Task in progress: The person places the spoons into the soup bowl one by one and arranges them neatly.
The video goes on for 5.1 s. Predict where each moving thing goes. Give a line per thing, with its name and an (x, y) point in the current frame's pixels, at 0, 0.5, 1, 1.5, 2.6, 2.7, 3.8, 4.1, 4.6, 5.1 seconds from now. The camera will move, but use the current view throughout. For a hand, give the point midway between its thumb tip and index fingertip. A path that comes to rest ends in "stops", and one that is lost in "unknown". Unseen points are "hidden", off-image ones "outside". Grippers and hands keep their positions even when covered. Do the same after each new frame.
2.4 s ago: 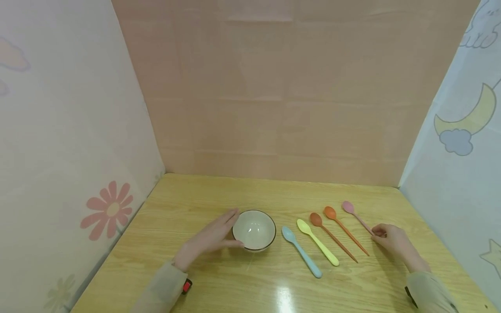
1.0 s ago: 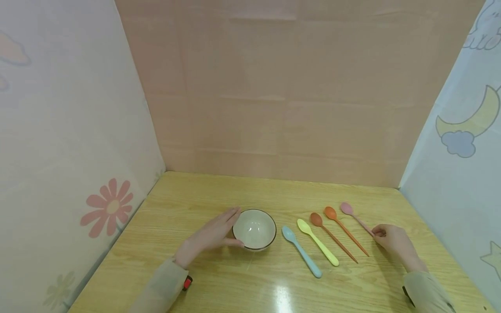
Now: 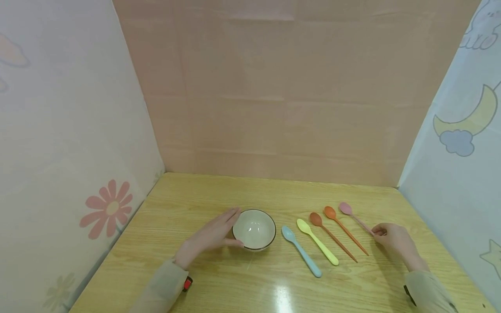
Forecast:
pink spoon: (359, 222) (359, 219) (353, 215) (347, 214) (330, 212) (328, 213) (308, 216) (302, 218) (293, 222) (285, 224)
right hand: (381, 238) (379, 234) (375, 231) (369, 229) (354, 227) (351, 227) (332, 227) (326, 229) (318, 232) (309, 233)

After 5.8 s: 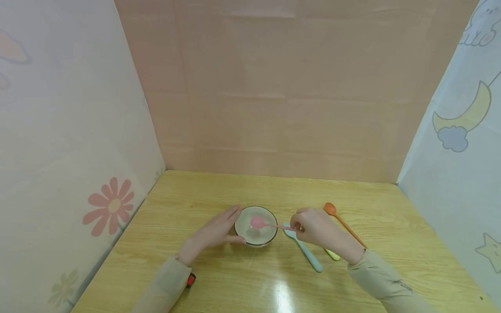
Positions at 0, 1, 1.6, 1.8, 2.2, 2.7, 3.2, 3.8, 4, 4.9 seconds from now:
pink spoon: (276, 226) (268, 235) stops
right hand: (302, 234) (289, 241) (286, 242) (285, 241) (288, 239) (298, 232) (308, 228) (326, 224) (335, 223) (355, 228)

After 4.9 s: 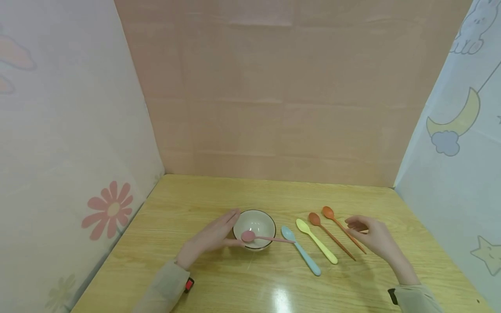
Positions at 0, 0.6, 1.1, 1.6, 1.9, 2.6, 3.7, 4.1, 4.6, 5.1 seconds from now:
right hand: (352, 230) (358, 234) (360, 238) (359, 240) (360, 241) (359, 243) (360, 241) (361, 241) (361, 240) (361, 236)

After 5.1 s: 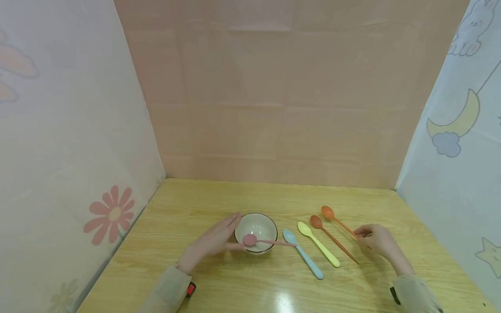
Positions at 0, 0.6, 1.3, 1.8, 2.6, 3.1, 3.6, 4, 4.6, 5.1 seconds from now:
bright orange spoon: (344, 226) (340, 220) (329, 214) (319, 212) (305, 211) (294, 214) (285, 217) (282, 221) (274, 227) (270, 232)
right hand: (363, 238) (359, 233) (348, 225) (339, 224) (325, 222) (315, 223) (307, 225) (303, 226) (296, 231) (292, 234)

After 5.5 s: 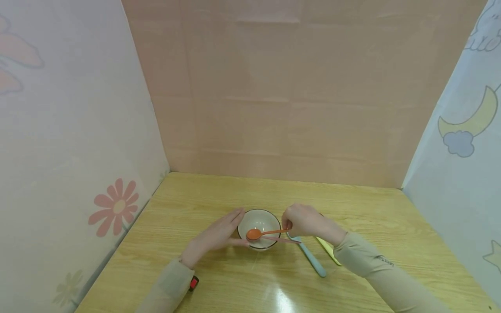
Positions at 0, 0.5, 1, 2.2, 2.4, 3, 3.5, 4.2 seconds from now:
right hand: (296, 235) (295, 238) (292, 237) (305, 232) (310, 231) (320, 233) (329, 235) (339, 240)

